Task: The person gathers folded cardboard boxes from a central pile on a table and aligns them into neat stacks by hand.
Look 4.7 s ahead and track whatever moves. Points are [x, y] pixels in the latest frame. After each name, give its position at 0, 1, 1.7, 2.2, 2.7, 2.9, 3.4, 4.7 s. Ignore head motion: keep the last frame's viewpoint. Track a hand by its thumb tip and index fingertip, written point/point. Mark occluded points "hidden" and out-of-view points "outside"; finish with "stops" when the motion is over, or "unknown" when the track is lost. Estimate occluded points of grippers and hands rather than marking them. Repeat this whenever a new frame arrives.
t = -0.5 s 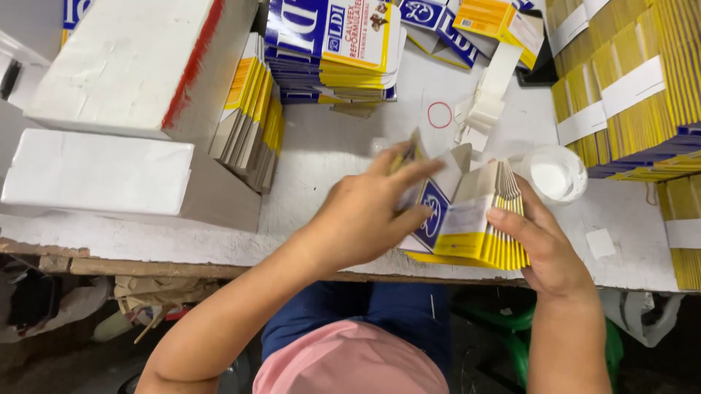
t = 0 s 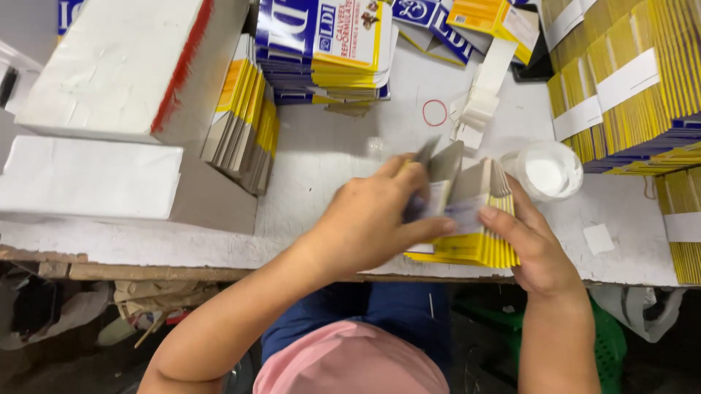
stack of folded yellow and blue cartons: [462, 211] [474, 214] [480, 209] [476, 208] [451, 206] [406, 201] [441, 238] [353, 174]
left hand: [449, 225]/[429, 193] [459, 233]/[452, 183] [473, 230]/[465, 184] [496, 242]/[464, 192] [449, 283]/[391, 172] [404, 232]/[377, 191] [397, 254]/[403, 215] [97, 80]/[75, 67]
right hand: [489, 209]/[482, 167] [501, 202]/[491, 166] [513, 194]/[495, 163] [518, 192]/[490, 167] [509, 198]/[490, 165] [498, 214]/[455, 173] [421, 299]/[415, 221] [356, 170]/[371, 146]

